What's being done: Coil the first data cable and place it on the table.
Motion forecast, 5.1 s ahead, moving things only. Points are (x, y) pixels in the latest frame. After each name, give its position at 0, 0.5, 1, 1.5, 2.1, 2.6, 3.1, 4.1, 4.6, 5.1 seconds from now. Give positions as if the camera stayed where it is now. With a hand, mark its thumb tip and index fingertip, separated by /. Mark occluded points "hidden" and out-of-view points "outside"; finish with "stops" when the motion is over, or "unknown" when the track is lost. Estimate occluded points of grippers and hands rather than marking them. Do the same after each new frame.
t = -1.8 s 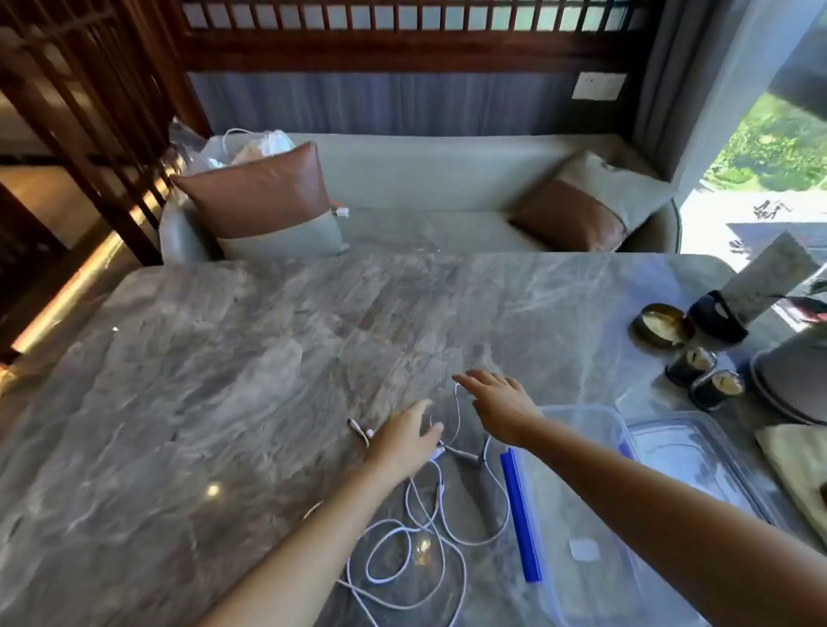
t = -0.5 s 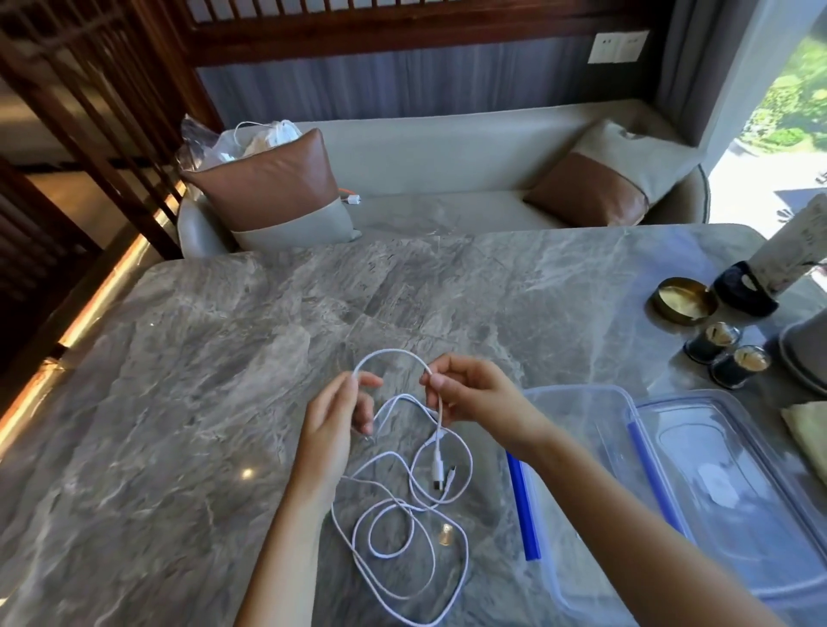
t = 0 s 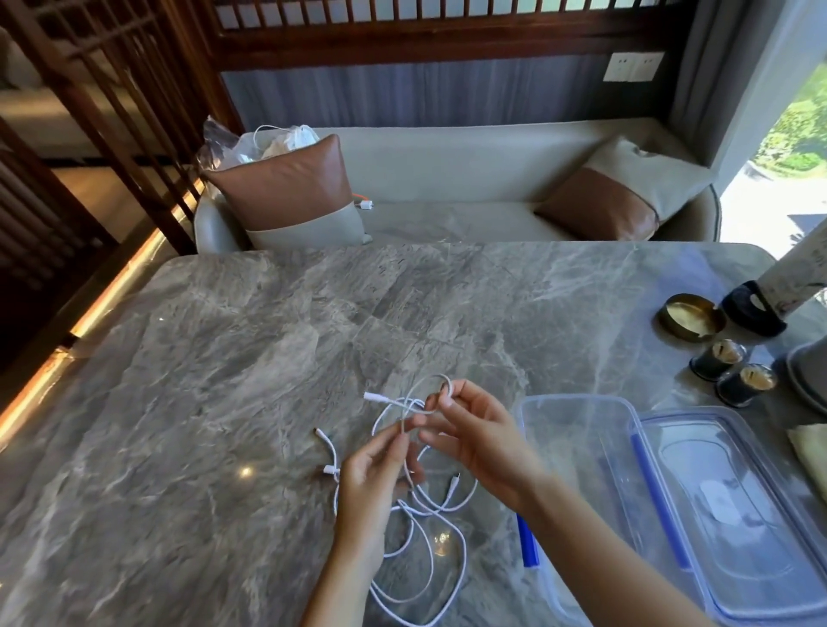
thin white data cable: (413, 416) (394, 413) (382, 434) (395, 477) (422, 454) (401, 430) (388, 399) (404, 459) (408, 467) (434, 501)
left hand: (407, 436)/(420, 424) (375, 412)/(385, 408) (360, 430)/(366, 421) (384, 468)/(384, 424) (404, 454)/(394, 450) (393, 429)/(406, 445) (377, 404)/(398, 415) (387, 427)/(389, 462) (376, 422)/(406, 445) (403, 443)/(406, 464)
right hand: (437, 397)/(435, 403) (415, 418)/(392, 486) (418, 433)/(400, 420) (407, 472)/(379, 445) (430, 440)/(412, 408) (423, 418)/(425, 401) (403, 442)/(382, 459) (419, 441)/(407, 450) (421, 433)/(428, 466) (426, 466)/(429, 492)

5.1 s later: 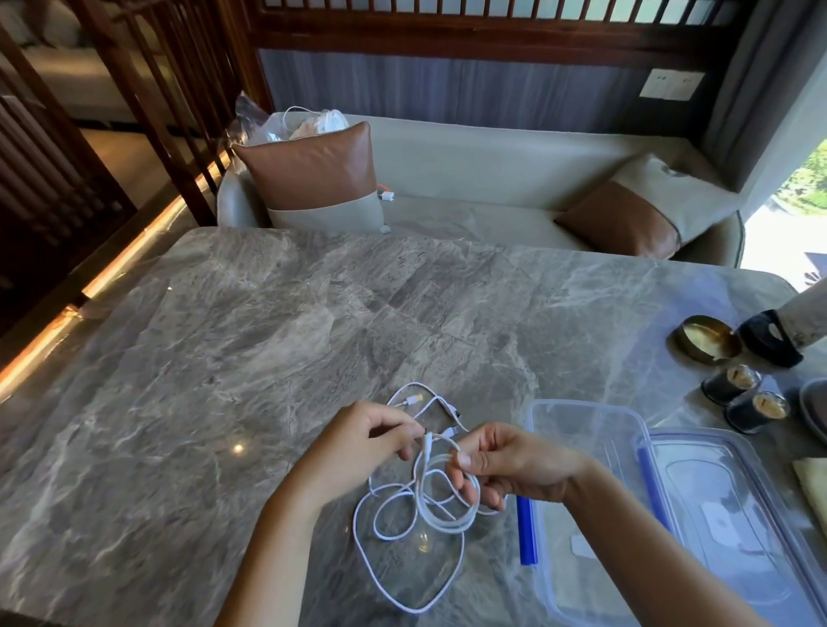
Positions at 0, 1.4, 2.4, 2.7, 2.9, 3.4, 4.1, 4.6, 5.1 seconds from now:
thin white data cable: (446, 487) (405, 405) (408, 402) (411, 403) (416, 437) (409, 411) (403, 422) (405, 490) (394, 419)
left hand: (421, 427)/(421, 448) (378, 383)/(395, 399) (383, 395)/(406, 405) (386, 390)/(403, 410) (404, 406)/(402, 437) (360, 377)/(418, 406) (378, 407)/(372, 435) (419, 463)/(400, 476) (377, 400)/(390, 419)
right hand: (446, 450)/(446, 476) (430, 411)/(412, 404) (425, 397)/(421, 412) (420, 411)/(409, 423) (433, 430)/(421, 436) (425, 408)/(432, 422) (433, 405)/(421, 421) (412, 467)/(415, 464) (405, 418)/(424, 430)

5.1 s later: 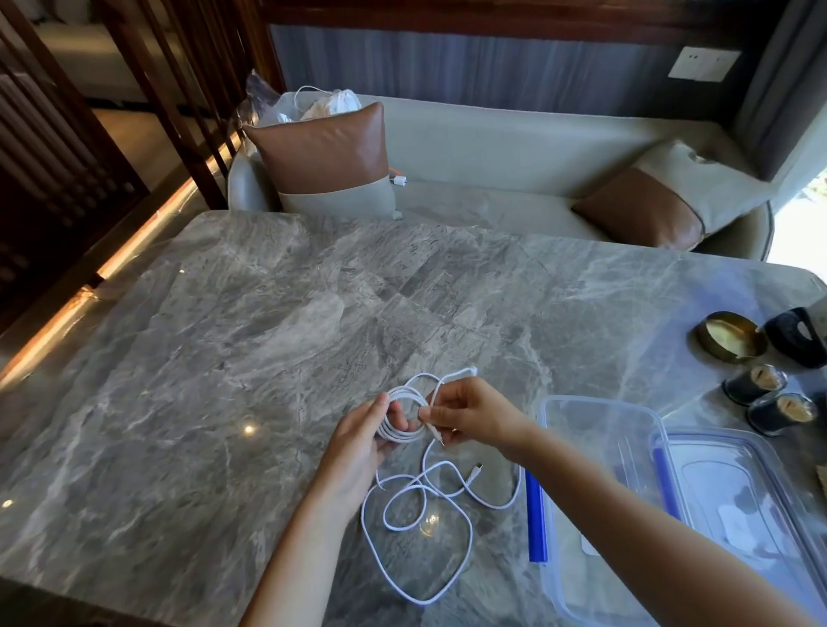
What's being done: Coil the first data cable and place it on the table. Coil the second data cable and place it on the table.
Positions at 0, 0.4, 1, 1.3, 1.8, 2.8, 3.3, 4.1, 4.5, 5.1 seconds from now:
thin white data cable: (404, 414) (417, 439) (408, 419) (410, 431) (401, 397) (411, 395) (418, 424) (373, 423) (339, 399) (338, 401)
thicker white data cable: (495, 507) (495, 507) (495, 507) (495, 507) (495, 507) (495, 507) (495, 507) (495, 507) (495, 507) (481, 391)
left hand: (388, 393)/(400, 414) (410, 410)/(411, 436) (392, 399)/(410, 407) (400, 402)/(411, 417) (343, 377)/(390, 376) (402, 384)/(408, 396) (404, 395)/(422, 407) (361, 409)/(370, 409) (341, 402)/(341, 396) (331, 402)/(320, 390)
right hand: (416, 412)/(435, 425) (412, 430)/(438, 443) (410, 405)/(410, 417) (407, 427)/(419, 424) (414, 394)/(429, 412) (412, 403)/(441, 406) (425, 401)/(401, 400) (424, 389)/(418, 376) (393, 368)/(382, 363) (491, 373)/(472, 355)

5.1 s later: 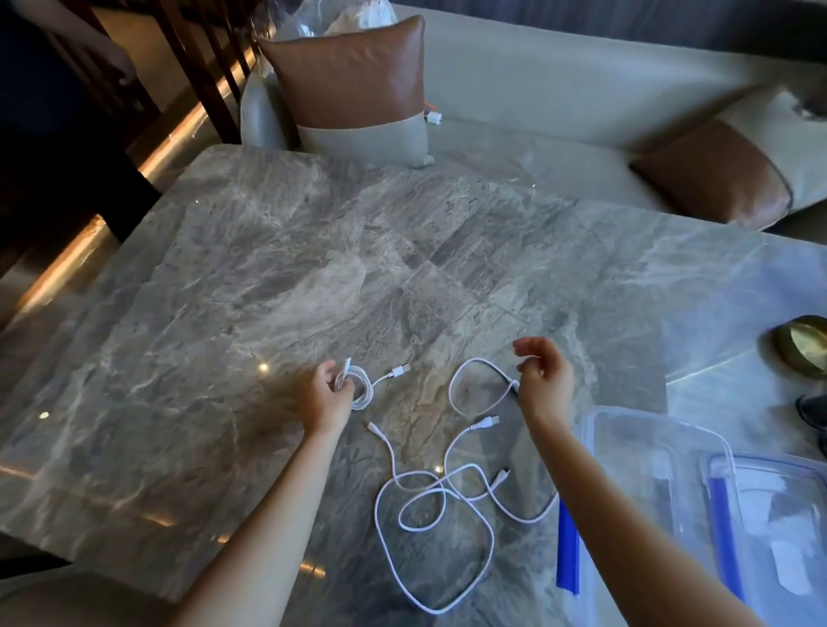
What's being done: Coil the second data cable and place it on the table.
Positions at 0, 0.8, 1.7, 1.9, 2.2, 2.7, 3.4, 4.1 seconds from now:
thin white data cable: (355, 387) (356, 422) stops
thicker white data cable: (514, 385) (477, 387) (464, 385) (458, 398) (440, 408) (451, 395) (459, 410) (462, 444)
left hand: (348, 382)/(336, 366) (446, 376)/(442, 383) (425, 405)/(442, 398) (431, 425)/(454, 422) (416, 411)/(432, 402) (431, 393)/(458, 389) (437, 390)/(456, 413) (456, 430)/(455, 354)
right hand: (533, 372)/(512, 349) (495, 404)/(481, 394) (500, 393)/(500, 409) (495, 393)/(491, 396) (464, 419)/(473, 429) (476, 422)/(478, 427) (502, 424)/(476, 425) (471, 462)/(473, 487)

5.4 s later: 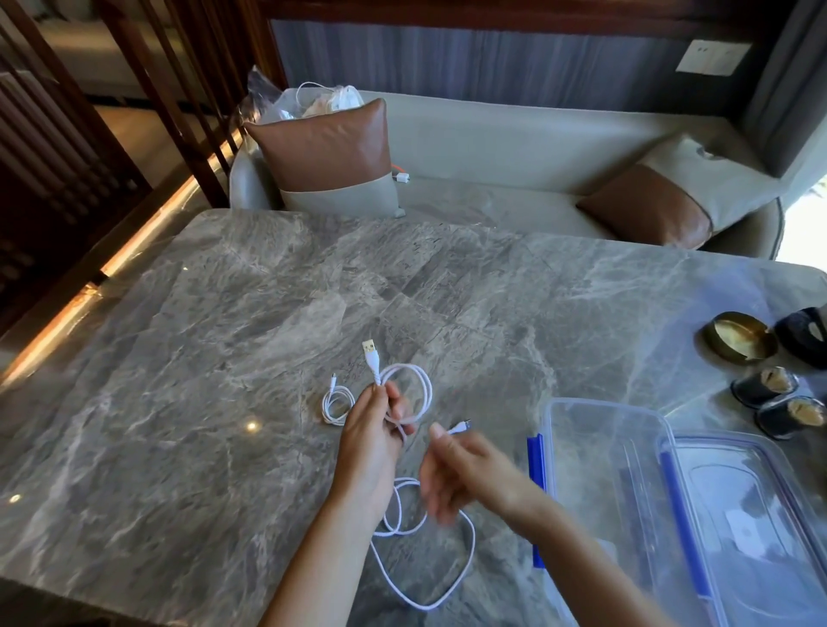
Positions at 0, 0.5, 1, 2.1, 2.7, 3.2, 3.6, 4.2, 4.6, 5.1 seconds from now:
thicker white data cable: (404, 394) (411, 393) (425, 398) (460, 443) (444, 424) (417, 414) (436, 421) (436, 444) (442, 428) (433, 408)
left hand: (384, 385)/(398, 395) (387, 383)/(407, 394) (395, 386)/(412, 405) (446, 430)/(432, 425) (429, 405)/(441, 428) (394, 388)/(412, 410) (414, 397)/(423, 427) (437, 431)/(445, 392) (435, 413)/(432, 424) (412, 401)/(427, 415)
right hand: (425, 423)/(418, 486) (445, 409)/(438, 404) (446, 421)/(440, 393) (474, 434)/(453, 407) (465, 415)/(449, 391) (449, 427)/(420, 435) (430, 421)/(426, 403) (442, 438)/(421, 439) (458, 417)/(459, 403) (471, 393)/(467, 401)

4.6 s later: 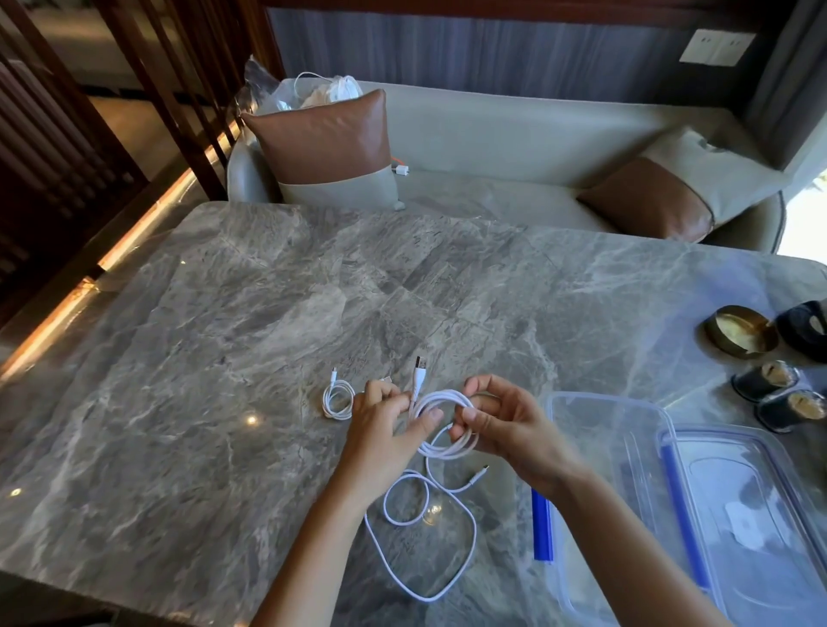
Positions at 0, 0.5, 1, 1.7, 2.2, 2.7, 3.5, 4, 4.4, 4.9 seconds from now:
thicker white data cable: (445, 423) (435, 403) (412, 387) (448, 459) (435, 417) (421, 407) (442, 415) (448, 378) (453, 377) (450, 372)
left hand: (437, 407)/(434, 418) (413, 395)/(429, 409) (392, 384)/(410, 399) (439, 438)/(457, 445) (412, 400)/(427, 415) (406, 399)/(417, 406) (428, 413)/(435, 406) (433, 379)/(429, 372) (438, 371)/(435, 370) (432, 432)/(430, 419)
right hand: (460, 412)/(461, 397) (473, 388)/(469, 396) (436, 452)/(426, 450) (435, 440)/(431, 434) (472, 425)/(458, 395) (488, 413)/(488, 405) (455, 402)/(444, 395) (464, 375)/(459, 370) (463, 374)/(463, 365) (452, 429)/(430, 419)

